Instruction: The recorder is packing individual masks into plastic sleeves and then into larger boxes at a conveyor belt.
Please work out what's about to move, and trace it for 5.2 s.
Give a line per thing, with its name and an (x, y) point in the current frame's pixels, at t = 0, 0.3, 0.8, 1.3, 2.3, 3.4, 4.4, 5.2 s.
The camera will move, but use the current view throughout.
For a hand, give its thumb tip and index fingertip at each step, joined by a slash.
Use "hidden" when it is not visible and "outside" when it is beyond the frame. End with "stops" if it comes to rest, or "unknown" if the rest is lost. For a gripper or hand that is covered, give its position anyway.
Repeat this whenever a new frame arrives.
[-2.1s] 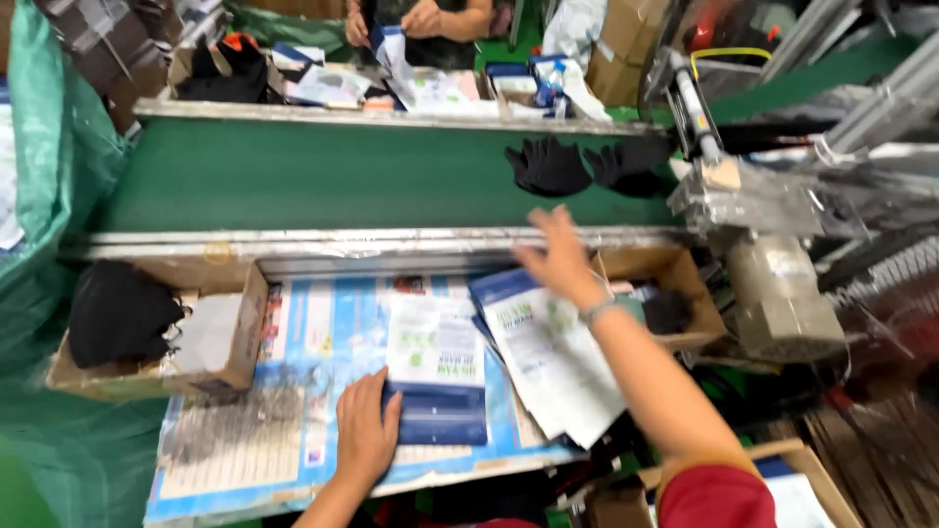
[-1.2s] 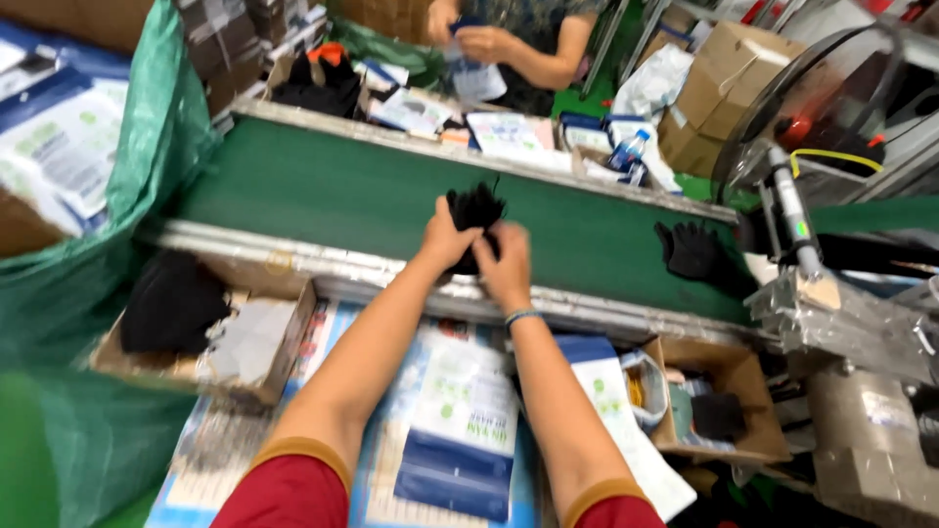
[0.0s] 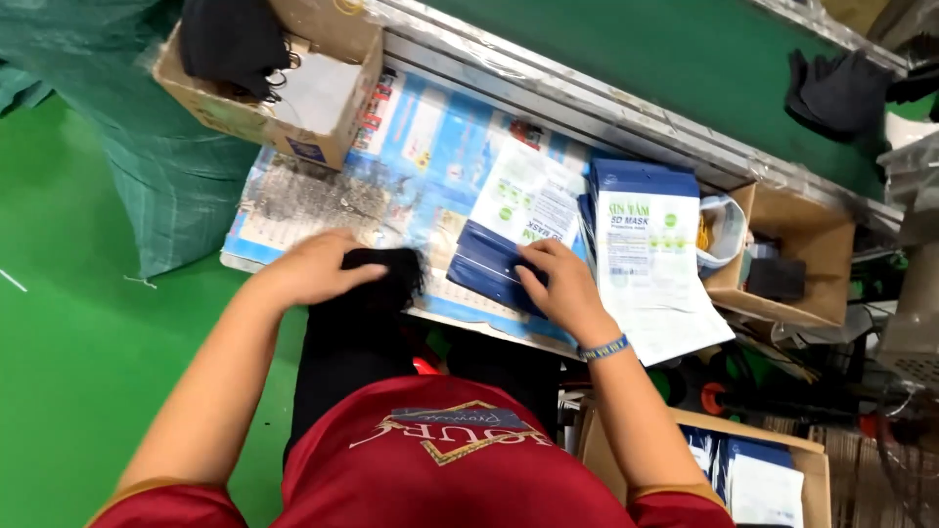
stack of black masks: (381, 279) (497, 328) (494, 328) (478, 260) (476, 264) hidden hidden hidden
white and blue plastic sleeve: (516, 224) (518, 220) (541, 192) (570, 212) (540, 252) (528, 354) hidden hidden
left hand: (387, 291)/(390, 282) (491, 320)/(497, 274) (500, 313)/(506, 270) (494, 220)/(489, 202) (489, 267)/(482, 255) (520, 367)/(515, 344) outside (389, 242)/(377, 214)
right hand: (508, 285)/(507, 265) (513, 269)/(523, 267) (537, 222)/(522, 208) (509, 242)/(512, 200) (497, 304)/(499, 258) (540, 341)/(538, 325) (608, 305)/(607, 280) (461, 360)/(452, 325)

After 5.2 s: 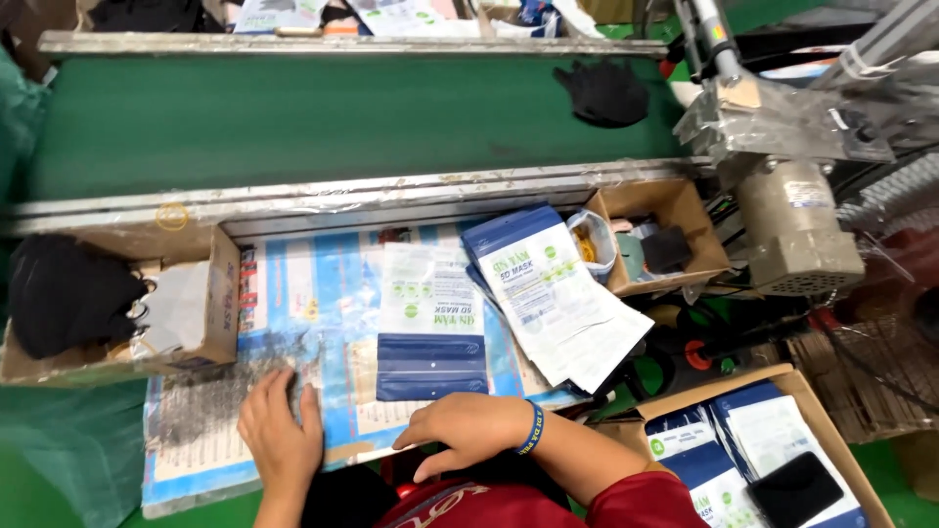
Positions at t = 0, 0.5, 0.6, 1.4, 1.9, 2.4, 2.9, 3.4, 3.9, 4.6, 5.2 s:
stack of black masks: (605, 92) (539, 90) (525, 86) (397, 104) (355, 360) (299, 337) (327, 459) (341, 421) (328, 442) (462, 400) (387, 423)
single black mask: hidden (609, 87) (609, 87) (486, 98) (398, 106) hidden hidden hidden hidden hidden hidden
white and blue plastic sleeve: (431, 323) (431, 323) (431, 323) (431, 323) (431, 323) (431, 323) (431, 323) (431, 323) (431, 323) (441, 298) (455, 340)
left hand: (310, 390)/(287, 369) (312, 397)/(297, 383) (314, 395)/(299, 380) (397, 126)/(379, 109) (345, 373)/(336, 336) (325, 319)/(297, 296) (358, 417)/(260, 344) (343, 408)/(309, 351) (337, 438)/(339, 417) (446, 382)/(435, 339) (391, 348)/(379, 336)
right hand: (421, 480)/(401, 445) (524, 126)/(553, 102) (511, 122)/(541, 100) (426, 109)/(443, 91) (399, 133)/(409, 124) (350, 369)/(342, 340) (397, 402)/(367, 355) (367, 401)/(363, 377) (456, 350)/(453, 339) (447, 303)/(432, 301) (411, 372)/(394, 335)

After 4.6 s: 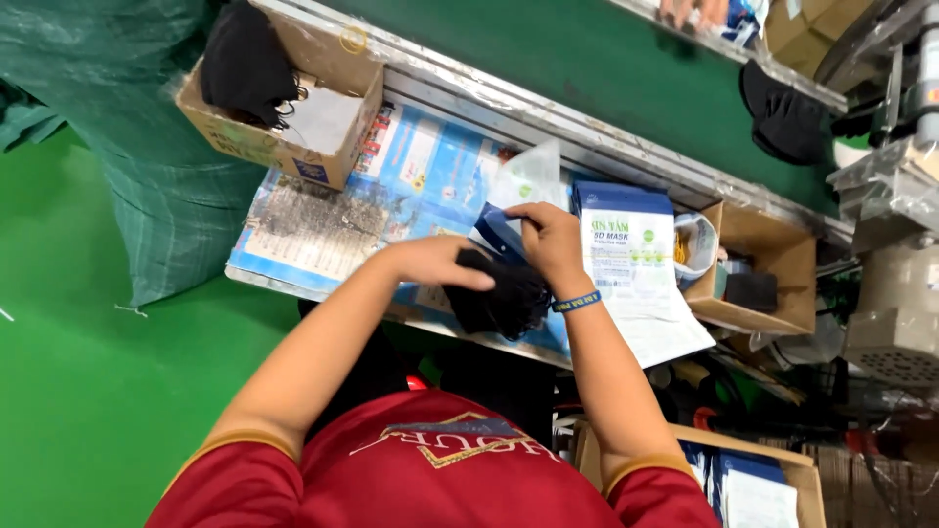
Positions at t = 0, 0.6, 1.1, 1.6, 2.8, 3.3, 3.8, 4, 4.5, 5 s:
stack of black masks: (499, 296) (441, 261) (426, 269) hidden hidden hidden hidden hidden hidden hidden
white and blue plastic sleeve: (522, 198) (530, 221) (499, 256) (472, 385) (519, 335) (538, 323) hidden hidden hidden hidden
left hand: (483, 293)/(489, 256) (452, 232)/(446, 220) (442, 269)/(456, 250) (458, 400)/(462, 401) (502, 324)/(479, 320) (515, 319)/(491, 308) outside (347, 37)/(324, 19) (684, 154)/(700, 139) (465, 197)/(463, 177)
right hand: (519, 222)/(507, 213) (463, 257)/(464, 213) (441, 297)/(434, 256) (468, 372)/(463, 348) (562, 305)/(559, 300) (570, 308)/(571, 300) (546, 285)/(538, 287) (514, 279)/(509, 287) (490, 282)/(489, 287) (494, 283)/(494, 289)

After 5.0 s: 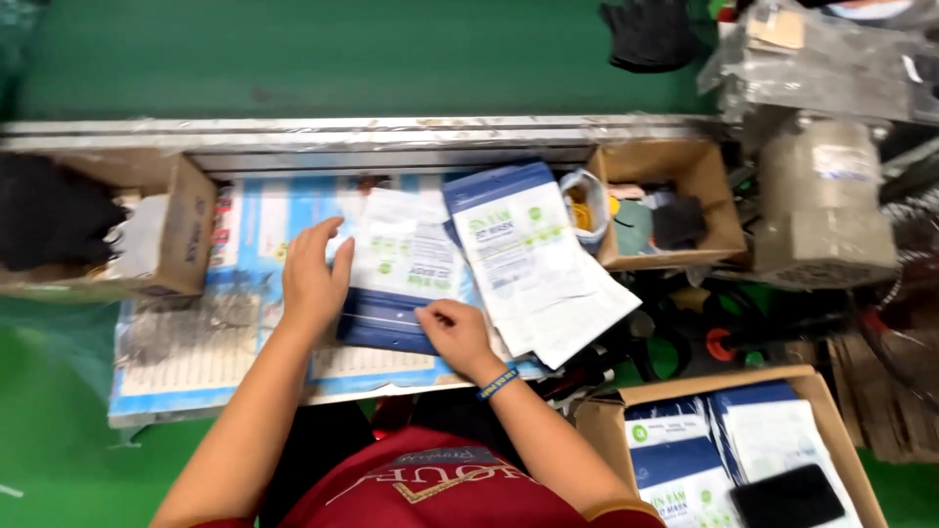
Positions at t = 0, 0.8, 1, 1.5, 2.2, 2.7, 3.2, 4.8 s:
stack of black masks: (650, 34) (650, 34) (561, 25) (332, 55) (340, 57) (351, 316) (383, 339) hidden
white and blue plastic sleeve: (399, 271) (369, 276) (365, 279) (358, 269) (338, 297) stops
left hand: (357, 242)/(349, 222) (323, 286)/(314, 260) (322, 286)/(312, 263) (322, 244)/(306, 214) (358, 73)/(327, 56) (352, 341)/(313, 268) (370, 352)/(353, 320) unknown
right hand: (420, 314)/(424, 318) (453, 214)/(450, 170) (554, 59)/(590, 35) (364, 91)/(387, 66) (381, 68)/(403, 46) (434, 321)/(409, 279) (421, 296)/(415, 281) (447, 406)/(446, 379)

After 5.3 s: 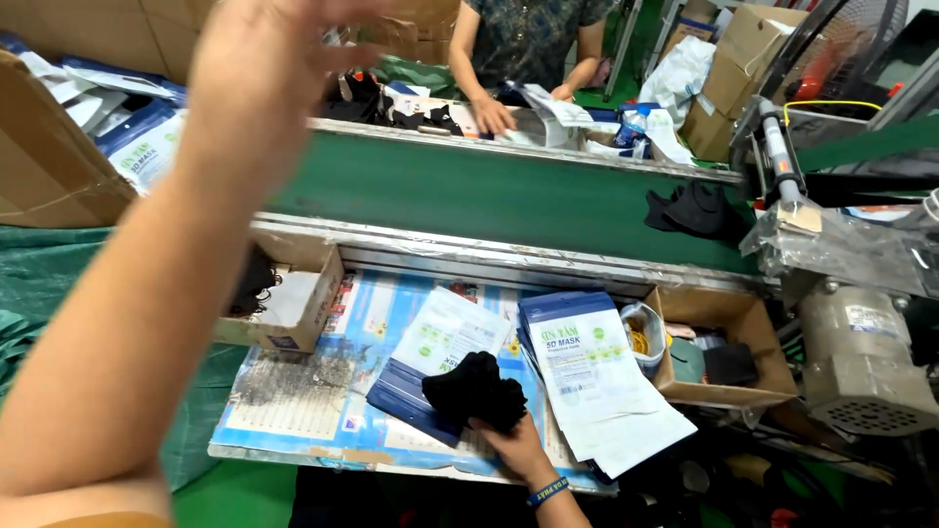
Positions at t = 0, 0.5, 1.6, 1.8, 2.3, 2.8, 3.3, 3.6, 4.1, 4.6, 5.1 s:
stack of black masks: (475, 392) (500, 381) (391, 439) (387, 453) (443, 434) (426, 372) (408, 371) (409, 367) (412, 385) (452, 429) (445, 349)
white and blue plastic sleeve: (437, 359) (437, 359) (437, 359) (437, 359) (461, 343) (485, 339) (475, 344) (425, 369) (458, 341) (493, 342) (467, 313)
left hand: outside outside (384, 442)/(392, 425) (379, 443)/(390, 434) (443, 433)/(449, 385) (418, 368)/(426, 361) (420, 366)/(423, 357) (417, 362)/(427, 345) (404, 375)/(411, 365) (454, 418)/(467, 364) (438, 352)/(448, 345)
right hand: (483, 429)/(480, 404) (496, 414)/(498, 391) (454, 436)/(449, 418) (454, 392)/(456, 388) (461, 372)/(459, 358) (458, 340)/(450, 337) (428, 377)/(433, 336) (411, 392)/(415, 345) (498, 332)/(482, 341) (483, 373)/(486, 365) (486, 332)/(483, 332)

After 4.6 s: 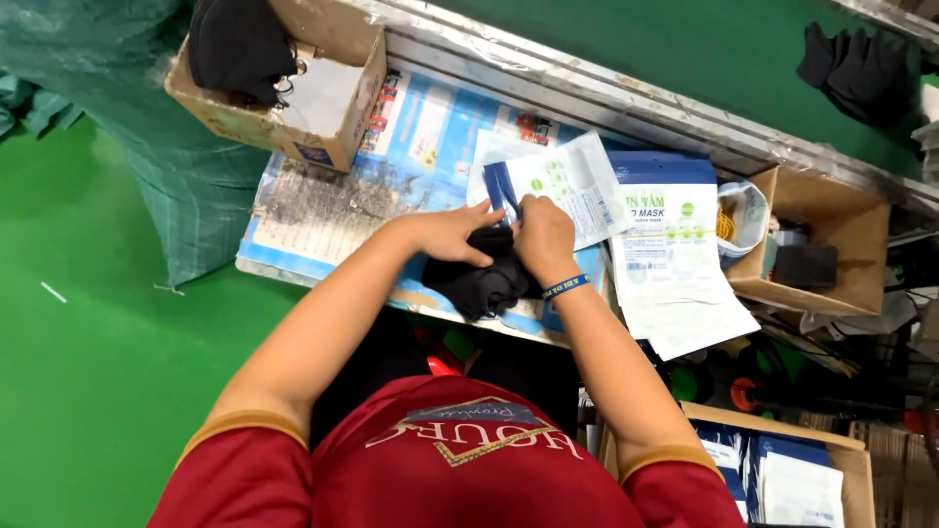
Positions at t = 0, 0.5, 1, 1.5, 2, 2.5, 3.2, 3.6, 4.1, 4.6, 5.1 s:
stack of black masks: (481, 276) (492, 194) (488, 201) (477, 202) (449, 289) hidden hidden hidden hidden hidden hidden
white and blue plastic sleeve: (559, 194) (549, 157) (595, 182) (568, 186) (511, 282) (530, 350) (547, 334) outside hidden hidden hidden
left hand: (486, 267)/(502, 208) (485, 197)/(494, 188) (497, 195)/(499, 182) (479, 208)/(494, 194) (482, 307)/(494, 313) (506, 347)/(516, 336) (544, 313)/(530, 304) outside (347, 218)/(355, 213) (411, 184)/(414, 170) (394, 215)/(379, 185)
right hand: (520, 220)/(524, 212) (541, 177)/(536, 176) (515, 194)/(526, 156) (495, 225)/(505, 175) (487, 329)/(479, 277) (520, 358)/(527, 281) (563, 302)/(565, 298) (723, 242)/(713, 230) (697, 11)/outside (596, 20)/(628, 7) (613, 25)/(645, 17)

